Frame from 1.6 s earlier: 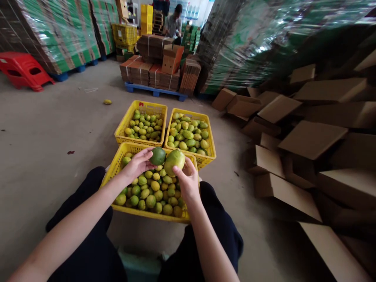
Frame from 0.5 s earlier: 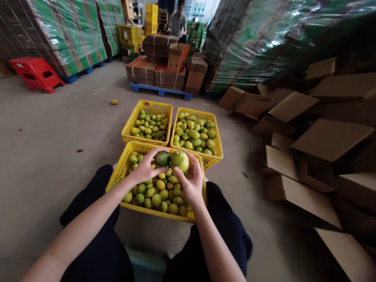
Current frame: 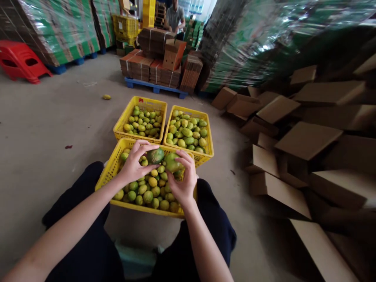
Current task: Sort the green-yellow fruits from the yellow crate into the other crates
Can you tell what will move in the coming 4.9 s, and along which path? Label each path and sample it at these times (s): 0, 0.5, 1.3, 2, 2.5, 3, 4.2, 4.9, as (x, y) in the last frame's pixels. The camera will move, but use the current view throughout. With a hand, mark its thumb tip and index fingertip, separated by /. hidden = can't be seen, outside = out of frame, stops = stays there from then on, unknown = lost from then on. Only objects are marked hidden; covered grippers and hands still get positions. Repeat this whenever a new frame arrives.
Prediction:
dark green fruit: (155, 155) (150, 153) (150, 155) (144, 161) (147, 175) (165, 166) (165, 163) (165, 175)
large yellow-green fruit: (173, 162) (169, 165) (172, 166) (174, 160) (156, 160) (146, 155) (147, 156) (143, 156)
left hand: (159, 163)/(159, 147) (149, 145)/(152, 151) (146, 145)/(155, 147) (146, 148)/(149, 152) (149, 155)/(157, 156) (141, 139)/(148, 147) (148, 146)/(152, 149) (140, 147)/(144, 145)
right hand: (170, 169)/(175, 160) (173, 154)/(167, 159) (178, 154)/(169, 155) (177, 154)/(175, 150) (136, 178)/(142, 166) (155, 169)/(163, 157) (170, 155)/(167, 157) (162, 166)/(160, 168)

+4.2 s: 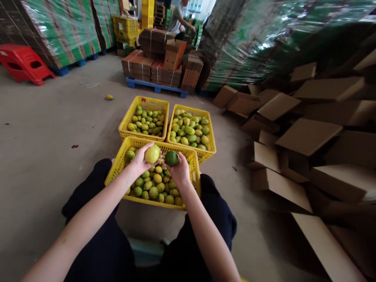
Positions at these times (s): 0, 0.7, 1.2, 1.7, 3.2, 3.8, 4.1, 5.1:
dark green fruit: (172, 158) (170, 170) hidden hidden hidden hidden hidden hidden
large yellow-green fruit: (152, 154) (149, 154) (129, 147) (134, 162) (190, 130) stops
mottled green fruit: hidden hidden hidden hidden hidden hidden (153, 166) (193, 192)
left hand: (154, 143)/(158, 146) (147, 144)/(151, 142) (123, 138)/(126, 136) (130, 155)/(133, 153) (133, 178)/(131, 178) (135, 174)/(136, 171) (133, 164)/(136, 157) (143, 158)/(139, 155)
right hand: (176, 151)/(173, 153) (168, 162)/(165, 164) (151, 145)/(148, 146) (154, 207)/(151, 206) (168, 195)/(159, 186) (147, 172)/(145, 167) (154, 157)/(150, 161) (189, 179)/(188, 182)

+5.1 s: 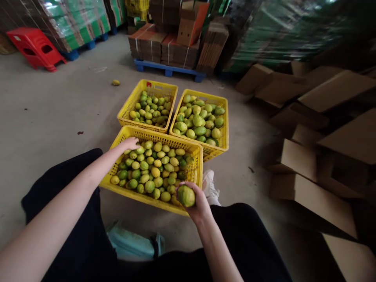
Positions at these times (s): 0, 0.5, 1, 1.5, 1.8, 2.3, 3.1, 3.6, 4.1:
mottled green fruit: (186, 196) (167, 187) (188, 175) (181, 177) (182, 161) (167, 154) (164, 161) (158, 162) (152, 166)
bumpy light green fruit: hidden hidden hidden hidden (153, 147) (146, 153) (143, 159) (151, 147) (165, 162)
left hand: (141, 150)/(139, 146) (144, 170)/(145, 156) unknown
right hand: (184, 181)/(183, 184) (169, 184)/(169, 178) (195, 167)/(189, 166) (184, 174)/(188, 165) (174, 167)/(189, 152) (160, 164)/(169, 153) (159, 169)/(161, 169) (163, 155)/(158, 151) (172, 161)/(157, 158)

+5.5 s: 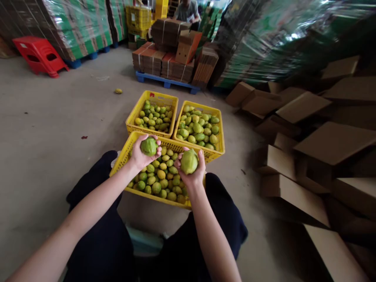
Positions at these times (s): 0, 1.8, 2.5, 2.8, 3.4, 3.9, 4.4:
mottled green fruit: (149, 146) (166, 147) (161, 155) (161, 154) (165, 205) hidden hidden
bumpy light green fruit: (189, 161) (182, 154) (180, 155) (176, 155) (198, 160) (185, 163) (168, 179)
left hand: (150, 132)/(154, 138) (172, 158)/(166, 137) (168, 154)/(169, 142) (165, 146)/(163, 146) (171, 216)/(168, 203) (143, 166)/(142, 158) (143, 163)/(146, 156)
right hand: (198, 149)/(187, 150) (175, 160)/(187, 148) (189, 151)/(182, 147) (181, 152)/(179, 151) (204, 153)/(198, 153) (188, 157)/(182, 159) (166, 169)/(165, 172)

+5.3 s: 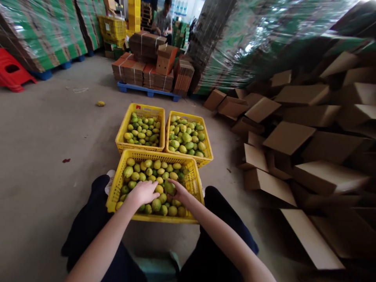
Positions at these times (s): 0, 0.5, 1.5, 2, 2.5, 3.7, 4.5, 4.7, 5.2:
yellow fruit: hidden hidden hidden (157, 176) (148, 163) (161, 153) (171, 156) (170, 153) (161, 156)
small pale green fruit: hidden hidden hidden hidden hidden (190, 154) (185, 157) (185, 157) (181, 156)
left hand: (159, 194)/(158, 183) (152, 187)/(150, 179) (147, 184)/(145, 177) (154, 183)/(157, 171) (154, 170)/(149, 160) (170, 160)/(162, 147) (170, 161)/(164, 147) (167, 156)/(164, 149) (157, 149)/(163, 150)
right hand: (167, 180)/(167, 182) (197, 140)/(197, 141) (156, 193)/(161, 193) (161, 173)/(166, 180) unknown

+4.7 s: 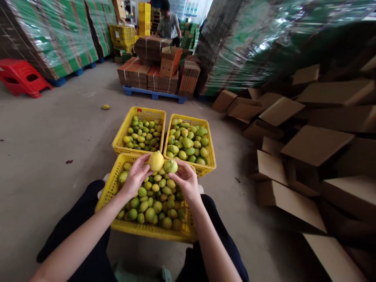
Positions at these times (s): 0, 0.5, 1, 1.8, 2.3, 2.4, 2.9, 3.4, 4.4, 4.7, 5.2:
yellow fruit: (156, 161) (146, 164) (162, 169) (169, 163) (168, 164) (168, 163) (166, 168) (168, 163) (166, 165) (161, 168) (165, 174)
small pale green fruit: (170, 166) (169, 164) (163, 162) (154, 159) (153, 162) (153, 162) (153, 161) (155, 158) (154, 161) (150, 160) (152, 169)
left hand: (150, 164)/(151, 156) (141, 156)/(151, 156) (156, 168)/(161, 162) (155, 167)/(150, 150) (155, 173)/(150, 159) (154, 172)/(150, 156) (152, 163)/(153, 157) (151, 164)/(151, 152) (149, 161)/(149, 157) (149, 158)/(150, 156) (153, 160)/(156, 171)
right hand: (168, 174)/(173, 162) (166, 167)/(169, 161) (164, 169)/(158, 161) (165, 168)/(173, 158) (163, 171)/(171, 157) (164, 171)/(170, 158) (168, 167)/(166, 165) (169, 169)/(172, 158) (168, 169)/(171, 164) (167, 171)/(167, 166) (168, 166)/(160, 171)

